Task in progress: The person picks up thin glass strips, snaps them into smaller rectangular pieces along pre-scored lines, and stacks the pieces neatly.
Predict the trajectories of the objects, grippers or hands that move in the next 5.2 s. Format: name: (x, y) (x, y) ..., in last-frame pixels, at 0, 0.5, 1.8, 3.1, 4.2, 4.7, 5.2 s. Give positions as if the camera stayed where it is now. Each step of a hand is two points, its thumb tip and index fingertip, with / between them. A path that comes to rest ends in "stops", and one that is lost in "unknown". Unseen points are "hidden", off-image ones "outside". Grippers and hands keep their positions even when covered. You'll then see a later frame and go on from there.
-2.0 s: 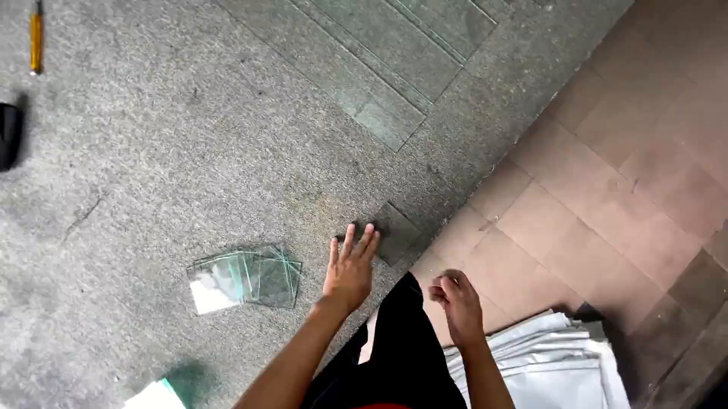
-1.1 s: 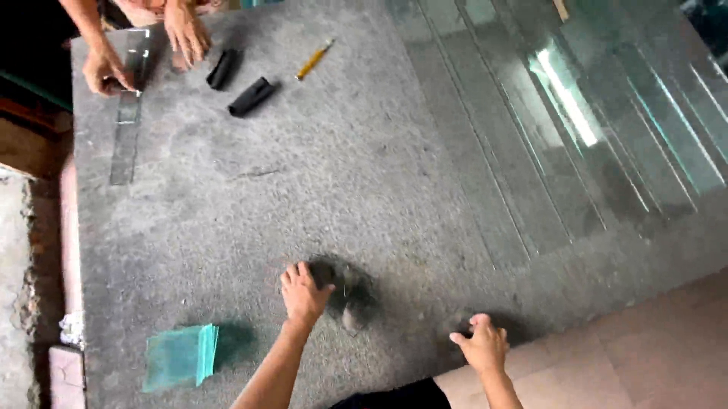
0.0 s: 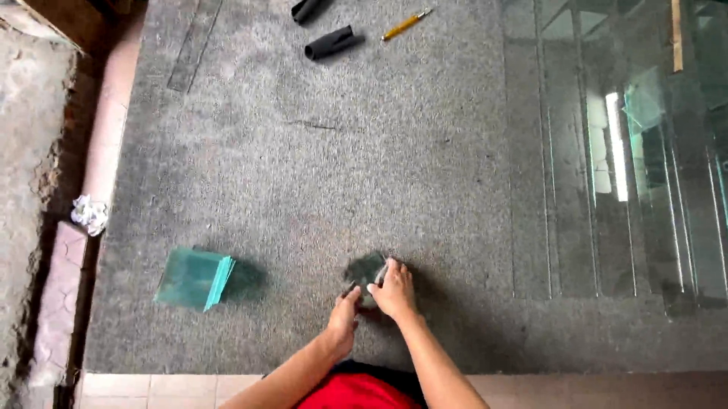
bunch of small glass squares: (367, 278) (363, 288) (376, 269) (247, 297) hidden hidden hidden
long clear glass strip: (526, 148) (526, 148) (526, 148) (526, 148) (526, 148) (526, 148) (515, 186)
left hand: (357, 289)/(356, 291) (342, 290)/(343, 298) (375, 260)/(381, 245) (222, 309)/(216, 299) unknown
right hand: (370, 286)/(387, 264) (364, 290)/(380, 267) (374, 276)/(380, 261) (250, 278)/(256, 271) (145, 268)/(175, 234) (505, 281)/(549, 272) (502, 304)/(547, 280)

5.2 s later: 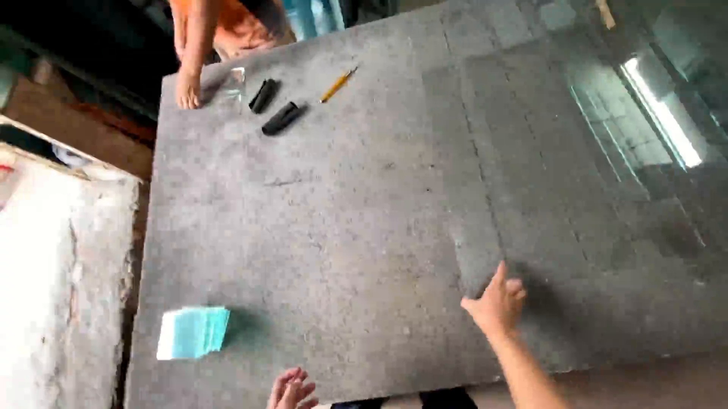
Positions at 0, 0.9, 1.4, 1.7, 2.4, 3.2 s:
long clear glass strip: (461, 182) (445, 235) (452, 228) (454, 216) (445, 194) (466, 226)
bunch of small glass squares: hidden hidden hidden hidden (397, 309) (376, 302)
left hand: (297, 379)/(299, 373) (434, 381)/(439, 374) (451, 386)/(449, 377) (397, 316)/(398, 313) (385, 309)/(388, 301) (446, 344)/(469, 330)
right hand: (464, 300)/(505, 264) (499, 401)/(494, 397) (473, 397)/(469, 390) (453, 357)/(503, 336) (390, 313)/(420, 295) (498, 386)/outside

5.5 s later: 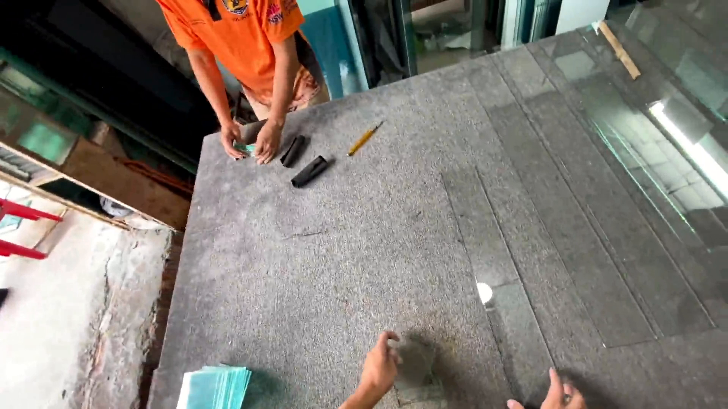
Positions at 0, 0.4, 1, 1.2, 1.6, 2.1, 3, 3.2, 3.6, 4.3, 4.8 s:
long clear glass strip: (491, 284) outside (520, 319) (520, 320) (523, 323) (511, 298) (511, 298) (512, 298) (529, 358) (537, 370) (534, 377)
bunch of small glass squares: (416, 375) (414, 358) (414, 358) (414, 358) (414, 358) (414, 358) (427, 353) (425, 351) (418, 359) stops
left hand: (384, 352)/(399, 343) outside outside/(529, 404) outside/(527, 407) outside/(526, 407) outside (452, 378)/(429, 317) (433, 373)/(417, 315) (445, 392)/(437, 333) outside outside/(522, 381)
right hand: (505, 398)/(556, 370) outside outside outside outside outside (488, 390)/(515, 361) (515, 388)/(559, 359) outside outside outside

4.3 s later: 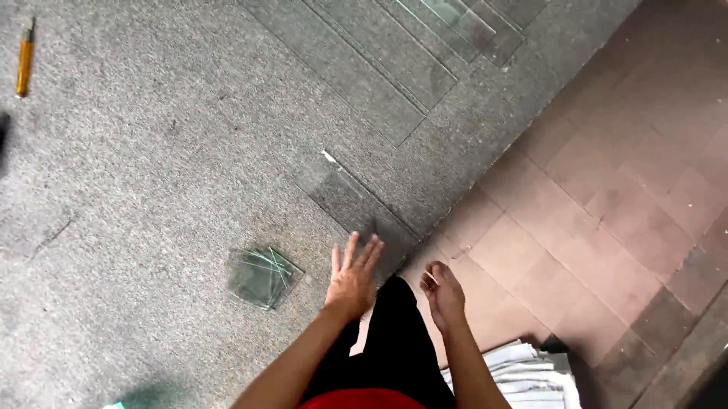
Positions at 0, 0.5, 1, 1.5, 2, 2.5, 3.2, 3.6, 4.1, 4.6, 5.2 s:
long clear glass strip: (355, 210) (361, 214) (358, 210) (390, 233) (384, 232) (373, 230) (279, 274) hidden hidden hidden hidden
bunch of small glass squares: (264, 277) (264, 277) (264, 277) (264, 277) (264, 277) (264, 277) (241, 286) (258, 281) (270, 272) (255, 274) (267, 269)
left hand: (364, 283)/(376, 241) (346, 267)/(349, 227) (337, 233)/(335, 200) (358, 243)/(357, 218) (343, 247)/(338, 225) (361, 253)/(349, 248) (256, 323)/(241, 307) (242, 313)/(247, 306) (271, 287)/(269, 297) (257, 298)/(247, 281) (270, 293)/(240, 256)
right hand: (436, 267)/(432, 264) (416, 262)/(417, 259) (433, 264)/(432, 263) (425, 261)/(425, 256) (415, 249)/(417, 243) (384, 235)/(398, 208) (287, 257)/(279, 255) (277, 278)/(274, 246) (264, 279)/(274, 266) (259, 283)/(254, 267) (265, 279)/(263, 258)

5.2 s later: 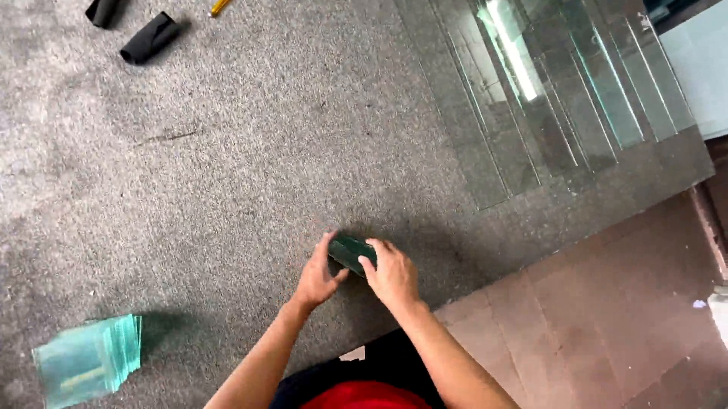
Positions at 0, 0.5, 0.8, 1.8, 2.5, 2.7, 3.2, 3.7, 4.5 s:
bunch of small glass squares: (353, 253) (363, 260) (365, 262) (351, 268) (356, 257) (359, 258) (159, 343) (67, 365) (67, 362)
left hand: (350, 274)/(337, 232) (361, 275)/(351, 238) (362, 265)/(347, 243) (358, 275)/(337, 238) (365, 263)/(334, 241) (361, 274)/(343, 252) (197, 369)/(107, 349) (111, 373)/(4, 380) outside/(37, 334)
right hand: (364, 261)/(367, 243) (373, 276)/(378, 246) (375, 289)/(401, 249) (360, 285)/(374, 259) (365, 273)/(370, 265) (365, 282)/(370, 282) (314, 337)/(306, 310) (322, 349)/(315, 334) (22, 367)/(112, 322)

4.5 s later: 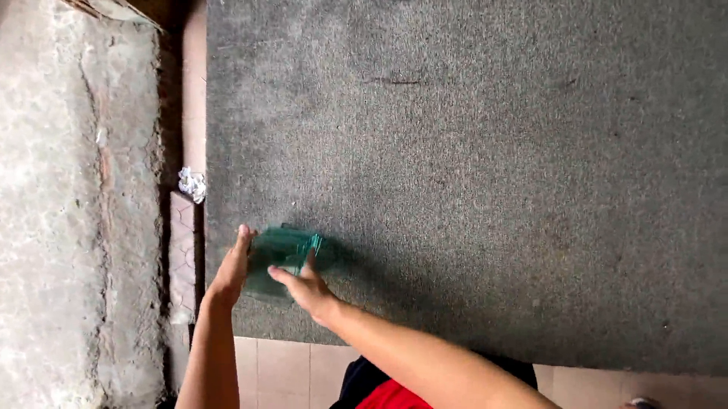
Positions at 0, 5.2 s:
left hand: (247, 220)/(262, 228) outside
right hand: (265, 262)/(313, 244) outside

